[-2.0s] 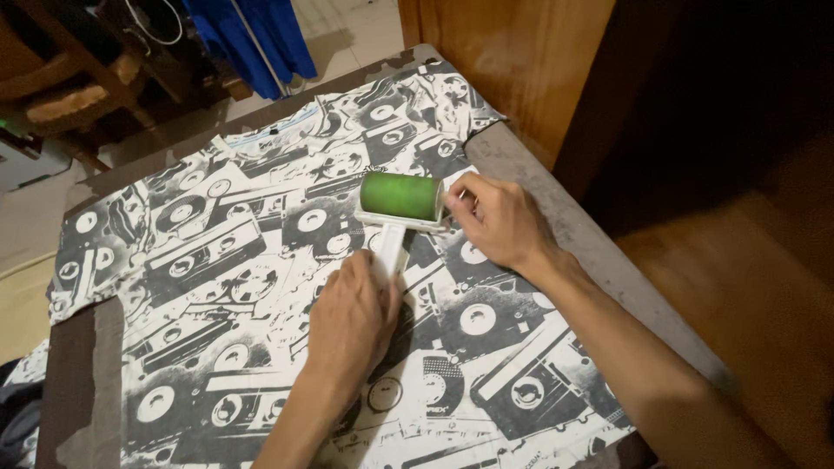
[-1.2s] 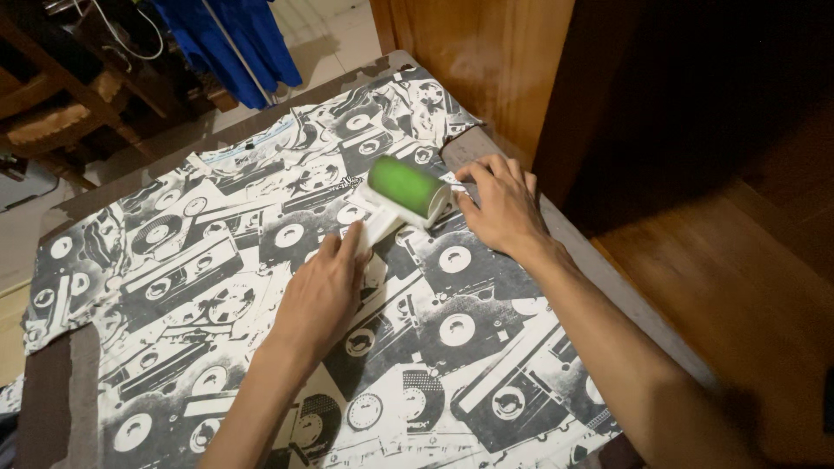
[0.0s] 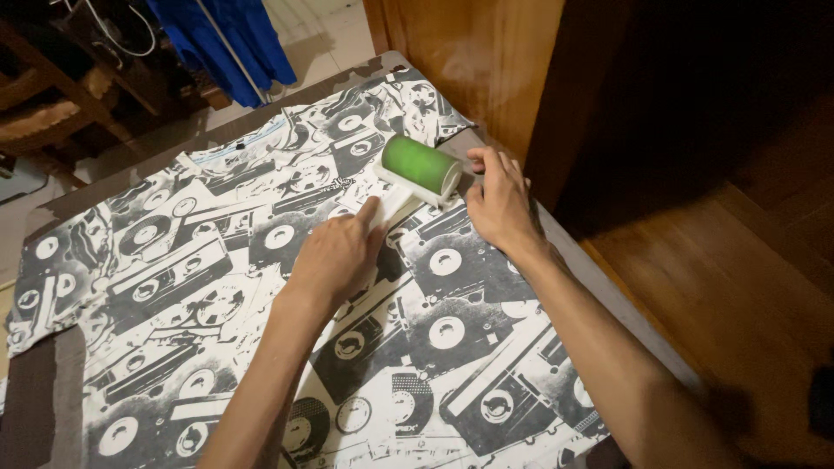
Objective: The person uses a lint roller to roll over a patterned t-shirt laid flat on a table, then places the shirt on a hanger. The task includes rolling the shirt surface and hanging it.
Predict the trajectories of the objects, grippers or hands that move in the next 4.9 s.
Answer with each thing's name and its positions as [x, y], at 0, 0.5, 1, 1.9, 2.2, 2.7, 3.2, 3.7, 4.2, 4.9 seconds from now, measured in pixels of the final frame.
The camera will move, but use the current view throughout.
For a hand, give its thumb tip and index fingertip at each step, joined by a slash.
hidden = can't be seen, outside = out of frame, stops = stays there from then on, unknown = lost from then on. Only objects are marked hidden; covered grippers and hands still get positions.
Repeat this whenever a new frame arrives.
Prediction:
green lint roller with white handle: [417, 168] [415, 170] [410, 171] [420, 210] [428, 205] [448, 186] [428, 208] [429, 212] [434, 210] [451, 221]
left hand: [381, 227]/[371, 206] [388, 224]/[372, 210] [370, 217]/[353, 203] [367, 242]/[363, 223] [375, 238]/[370, 222] [402, 219]/[390, 207] [381, 241]/[369, 225] [382, 253]/[369, 237] [387, 249]/[371, 238] [406, 259]/[392, 253]
right hand: [478, 188]/[474, 156] [477, 187]/[469, 161] [483, 181]/[474, 165] [488, 244]/[497, 217] [506, 300]/[503, 250] [504, 305]/[500, 262] [506, 306]/[501, 265] [506, 307]/[502, 264] [503, 306]/[502, 266] [511, 289]/[522, 259]

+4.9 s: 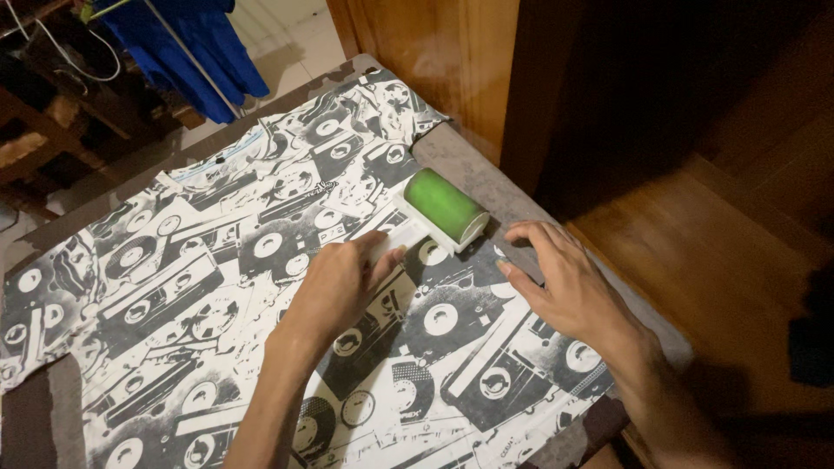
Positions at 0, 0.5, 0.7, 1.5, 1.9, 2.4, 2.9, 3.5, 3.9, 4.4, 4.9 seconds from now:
green lint roller with white handle: [440, 208] [449, 201] [436, 216] [429, 212] [440, 259] [466, 243] [471, 240] [484, 235] [457, 272] [490, 257] [493, 256]
left hand: [401, 248]/[387, 245] [409, 243]/[395, 244] [393, 260]/[381, 249] [388, 252]/[363, 239] [385, 293]/[374, 274] [421, 274]/[404, 262] [429, 278]/[409, 263] [441, 272]/[423, 251] [410, 316]/[392, 295] [447, 298]/[426, 282] [451, 303]/[429, 282]
right hand: [504, 268]/[513, 239] [509, 265]/[516, 241] [509, 266]/[515, 239] [510, 268]/[514, 244] [516, 263]/[516, 243] [531, 243]/[526, 225] [546, 241]/[531, 223] [548, 243]/[544, 222] [554, 308]/[568, 270] [562, 306]/[570, 266] [566, 305]/[577, 265]

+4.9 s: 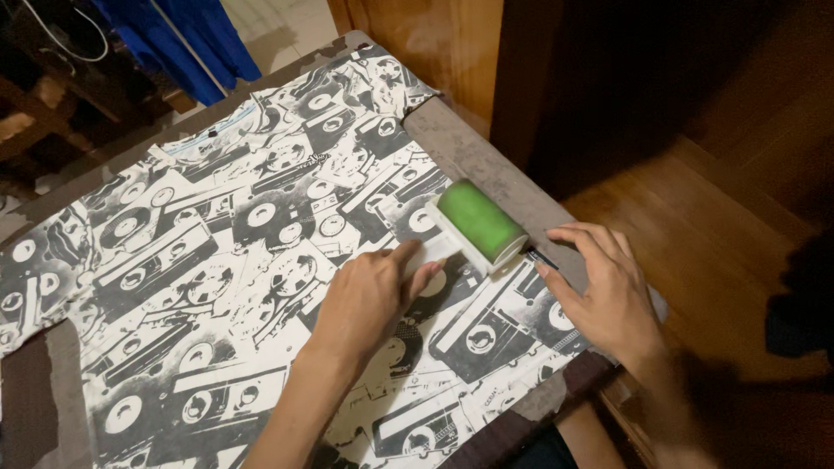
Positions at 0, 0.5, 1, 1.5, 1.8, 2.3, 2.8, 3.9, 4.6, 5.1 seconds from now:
green lint roller with white handle: [474, 221] [473, 226] [478, 226] [473, 263] [502, 241] [505, 238] [465, 275] [497, 299] [488, 317] [504, 337]
left hand: [433, 265]/[413, 247] [431, 269]/[411, 250] [433, 265]/[414, 247] [433, 298]/[413, 278] [461, 278]/[437, 264] [470, 274]/[443, 265] [427, 317]/[402, 283] [448, 341]/[424, 321] [434, 358]/[410, 324] [450, 380]/[427, 345]
right hand: [544, 269]/[555, 232] [545, 269]/[554, 235] [549, 267]/[556, 236] [574, 274]/[576, 253] [576, 293]/[578, 277] [582, 293]/[582, 278] [584, 294]/[585, 280] [601, 299]/[595, 275] [607, 319]/[596, 295] [591, 325]/[575, 292]

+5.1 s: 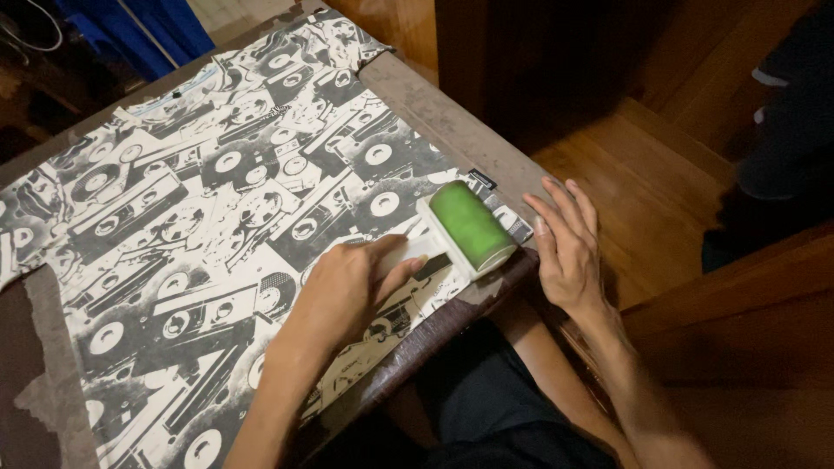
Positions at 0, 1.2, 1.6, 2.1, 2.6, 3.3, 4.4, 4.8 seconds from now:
green lint roller with white handle: [465, 228] [500, 211] [424, 208] [330, 144] [305, 115] [315, 104] [291, 102] [253, 86]
left hand: [418, 261]/[400, 245] [459, 247]/[440, 235] [380, 237]/[369, 227] [310, 185]/[294, 186] [310, 164]/[307, 166] [280, 153]/[281, 162] [262, 171]/[230, 158] [261, 170]/[229, 156]
right hand: [542, 223]/[530, 198] [570, 223]/[581, 183] [561, 187]/[566, 165] [406, 165]/[407, 142] [321, 155]/[317, 142] [333, 163]/[333, 125] [323, 134]/[327, 117] [279, 108]/[280, 89]

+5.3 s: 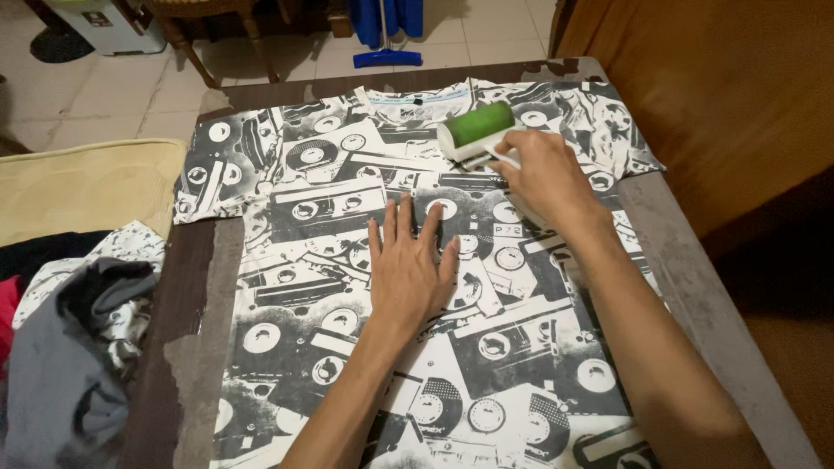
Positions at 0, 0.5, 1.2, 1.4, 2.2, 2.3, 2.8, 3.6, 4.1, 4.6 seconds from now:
green lint roller with white handle: [478, 129] [468, 111] [471, 112] [484, 131] [518, 148] [523, 157] [519, 147] [510, 136] [491, 105] [487, 98]
left hand: [454, 243]/[435, 206] [456, 242]/[436, 205] [457, 242]/[436, 205] [457, 242]/[435, 206] [455, 244]/[434, 208] [456, 244]/[435, 208] [464, 224]/[439, 195] [460, 173]/[453, 148] stops
right hand: [493, 165]/[502, 151] [477, 150]/[487, 134] [481, 154]/[490, 137] [506, 166]/[509, 152] [542, 169]/[545, 156] [550, 179]/[553, 172] [544, 173]/[548, 162] [533, 168]/[540, 154] [499, 145]/[509, 128] [494, 139]/[504, 120]

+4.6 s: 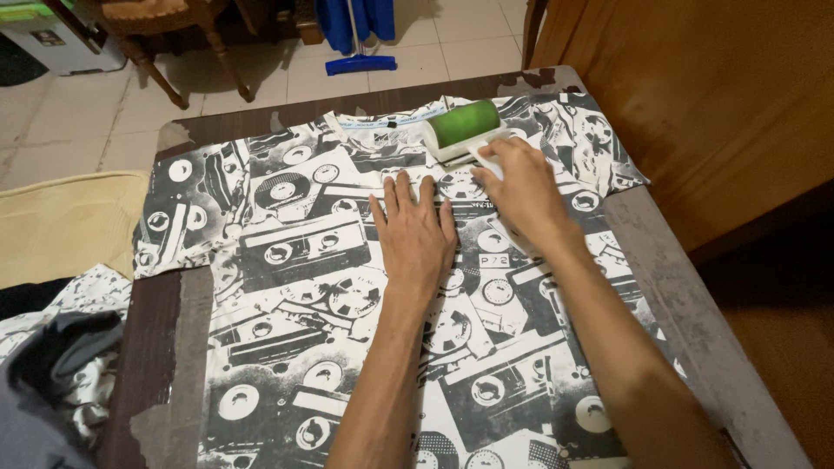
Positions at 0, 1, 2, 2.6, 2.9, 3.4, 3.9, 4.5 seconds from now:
green lint roller with white handle: [464, 128] [529, 180] [491, 127] [481, 111] [511, 154] [570, 191] [560, 190] [564, 194]
left hand: [445, 203]/[426, 179] [466, 214]/[455, 186] stops
right hand: [474, 170]/[483, 149] [550, 210]/[557, 198] [505, 163]/[512, 143] [495, 151]/[501, 131] [539, 188]/[543, 169] [610, 224]/[611, 214] [587, 225]/[591, 211] [597, 236]/[596, 220]

